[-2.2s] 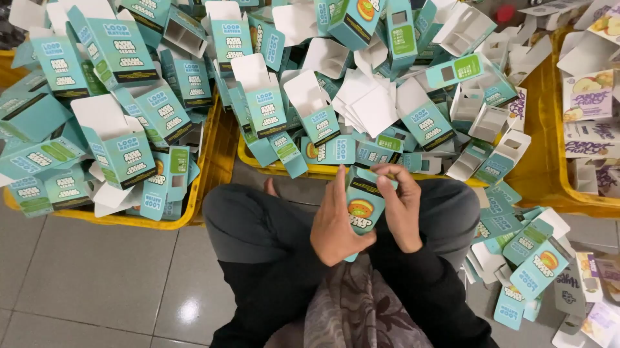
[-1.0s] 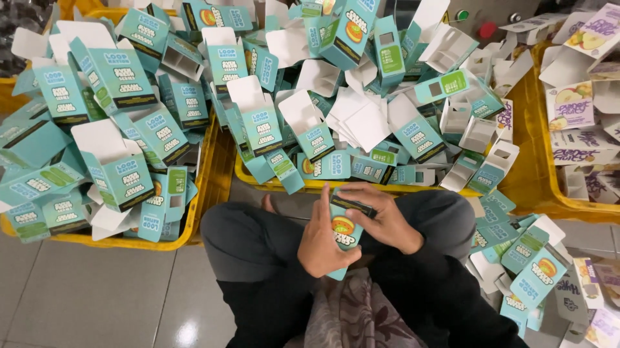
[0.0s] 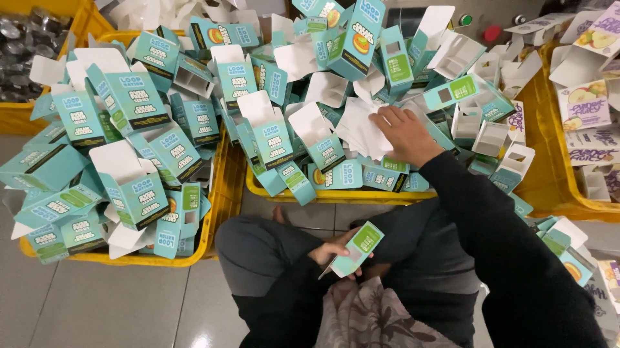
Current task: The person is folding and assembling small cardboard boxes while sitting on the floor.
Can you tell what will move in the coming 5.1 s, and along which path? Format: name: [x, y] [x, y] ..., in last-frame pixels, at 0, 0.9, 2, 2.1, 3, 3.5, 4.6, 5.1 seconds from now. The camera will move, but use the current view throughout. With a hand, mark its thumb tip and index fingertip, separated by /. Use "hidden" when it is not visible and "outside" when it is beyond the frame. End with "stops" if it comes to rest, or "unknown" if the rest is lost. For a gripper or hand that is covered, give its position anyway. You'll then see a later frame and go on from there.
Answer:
teal cream cracker box: [356, 249] [333, 221] [325, 196] [328, 198] [323, 199] [327, 197] [341, 205] [369, 251]
white cardboard insert: [373, 132] [399, 199] [392, 218] [380, 227] hidden hidden hidden hidden
left hand: [346, 252]/[363, 228] [315, 203]/[344, 196] [299, 173]/[331, 179] [303, 176]/[334, 183] [303, 188]/[333, 185] [309, 189]/[329, 181] [322, 196]/[314, 191] [379, 272]/[364, 230]
right hand: [390, 152]/[372, 116] [401, 191]/[394, 198] [387, 225]/[394, 203] [378, 226]/[375, 210] [342, 216]/[332, 221] [331, 198]/[341, 210] [366, 233]/[353, 228] [373, 275]/[365, 257]

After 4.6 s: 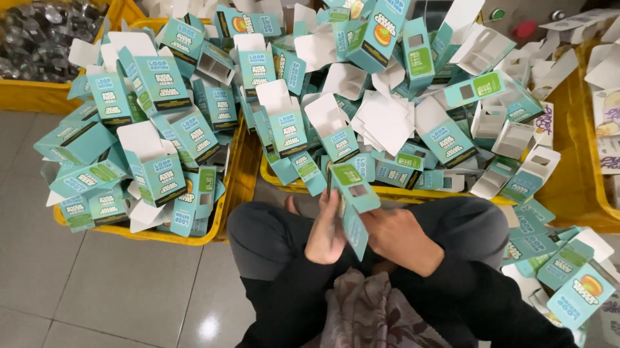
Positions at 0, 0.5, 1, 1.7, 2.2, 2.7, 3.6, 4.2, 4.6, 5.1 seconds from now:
teal cream cracker box: [354, 196] [377, 244] [367, 245] [482, 90] [487, 111] stops
teal cream cracker box: [580, 293] [580, 293] [580, 293] [580, 293] [580, 293] [579, 271] [368, 236] [384, 219] [376, 239] [378, 242]
left hand: [335, 185]/[327, 181] [387, 265]/[375, 223] [387, 277]/[367, 231] [368, 238]/[368, 247] [369, 240]/[367, 249] [366, 244]/[365, 249] [367, 246]/[363, 226] [367, 221]/[371, 207] [368, 225]/[366, 196] [362, 222]/[373, 227]
right hand: [376, 226]/[364, 219] [381, 268]/[374, 249] [379, 272]/[386, 221] [465, 117]/[522, 58] [560, 265]/outside [541, 275]/[609, 292] [393, 241]/[392, 224] [406, 234]/[417, 203] [397, 245]/[399, 213] [406, 232]/[403, 207]

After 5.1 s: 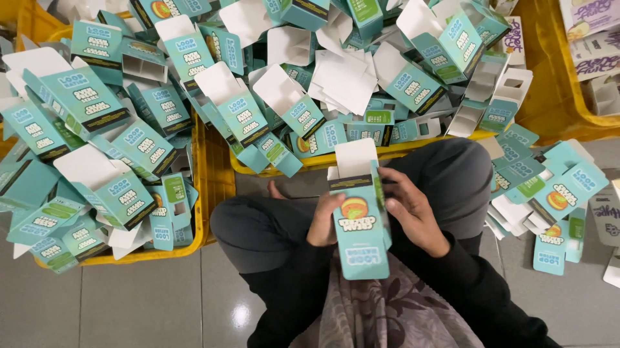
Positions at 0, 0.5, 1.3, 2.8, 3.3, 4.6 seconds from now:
left hand: [342, 196]/[355, 197] [366, 204]/[354, 181] [356, 203]/[352, 193] [379, 225]/[346, 175] [378, 227]/[346, 176] [369, 226]/[337, 177]
right hand: [385, 198]/[377, 172] [379, 212]/[374, 174] [373, 205]/[385, 155] [369, 190]/[364, 181] [369, 191]/[360, 178] [364, 207]/[361, 183]

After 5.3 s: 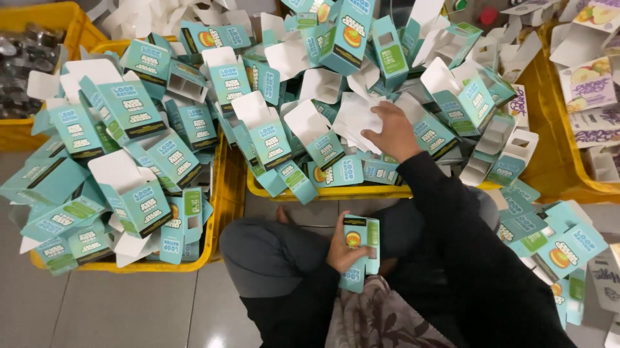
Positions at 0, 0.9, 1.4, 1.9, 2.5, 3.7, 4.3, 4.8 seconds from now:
teal cream cracker box: [359, 246] [352, 243] [357, 253] [365, 251] [356, 249] [345, 225] [353, 167] [352, 171]
white cardboard insert: [361, 122] [407, 135] [365, 181] [366, 179] [359, 186] [385, 196] [415, 182] [341, 203]
left hand: [367, 252]/[349, 212] [362, 246]/[338, 214] [351, 260]/[352, 191] [360, 263]/[351, 188] [350, 253]/[354, 190] [327, 209]/[356, 201] [329, 151]/[360, 154] [330, 153]/[358, 155]
right hand: [366, 134]/[373, 110] [433, 134]/[411, 130] [382, 182]/[376, 175] [373, 172]/[372, 165] [358, 209]/[363, 169] [382, 210]/[389, 182] [423, 194]/[416, 179] [355, 207]/[339, 205]

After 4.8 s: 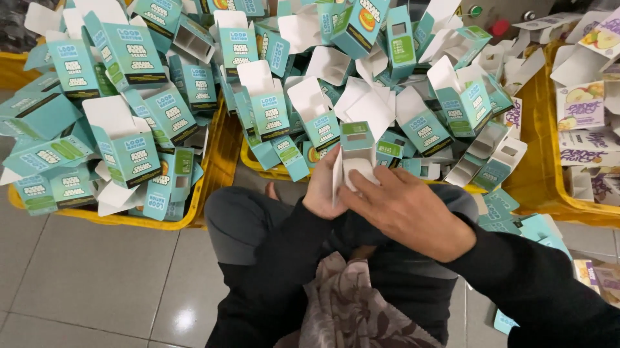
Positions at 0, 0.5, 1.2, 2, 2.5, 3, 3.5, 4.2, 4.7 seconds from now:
teal cream cracker box: [356, 158] [366, 156] [383, 180] [240, 21] [244, 8] [249, 24] stops
teal cream cracker box: [542, 235] [542, 235] [542, 235] [542, 235] [542, 235] [542, 235] [542, 235] [522, 266] [562, 276]
left hand: [337, 136]/[365, 142] [346, 136]/[356, 156] [361, 172]/[364, 156] [259, 44]/[202, 6] [247, 40]/[224, 14] [358, 201]/[355, 182] [373, 246]/[365, 212] [371, 244]/[360, 207] [363, 229]/[356, 206]
right hand: [362, 188]/[346, 184] [380, 163]/[376, 177] [387, 209]/[397, 205] [425, 217]/[445, 188] [428, 221]/[435, 205] [395, 236]/[401, 224] [415, 243]/[423, 234] [518, 277]/[531, 283] [558, 288]/[557, 292]

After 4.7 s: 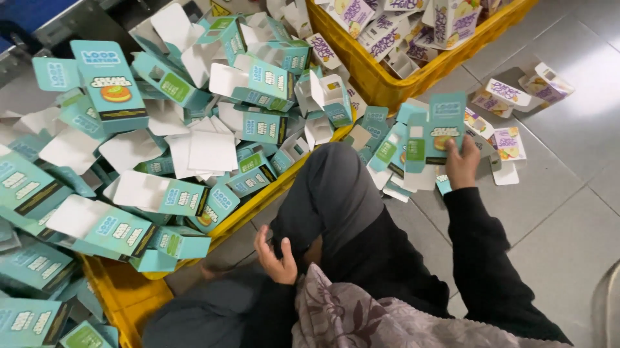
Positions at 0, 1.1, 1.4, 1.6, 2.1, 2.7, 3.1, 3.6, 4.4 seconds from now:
teal cream cracker box: [436, 135] [223, 254] [227, 273] [227, 249] [246, 226] [256, 255] [235, 247] [248, 239] [258, 259]
left hand: [287, 237]/[266, 226] [261, 251]/[201, 221] [243, 286]/[247, 241] [234, 250]/[234, 252] [197, 255]/[240, 225] [274, 262]/[230, 231] [268, 254]/[187, 234] [278, 245]/[214, 219] [283, 253]/[224, 232]
right hand: [448, 141]/[450, 143] [284, 225]/[273, 212] [259, 243]/[245, 225] [247, 238]/[225, 222] [266, 228]/[245, 202] [263, 234]/[259, 220] [245, 228]/[253, 177] [245, 212]/[236, 207] [251, 254]/[236, 237]

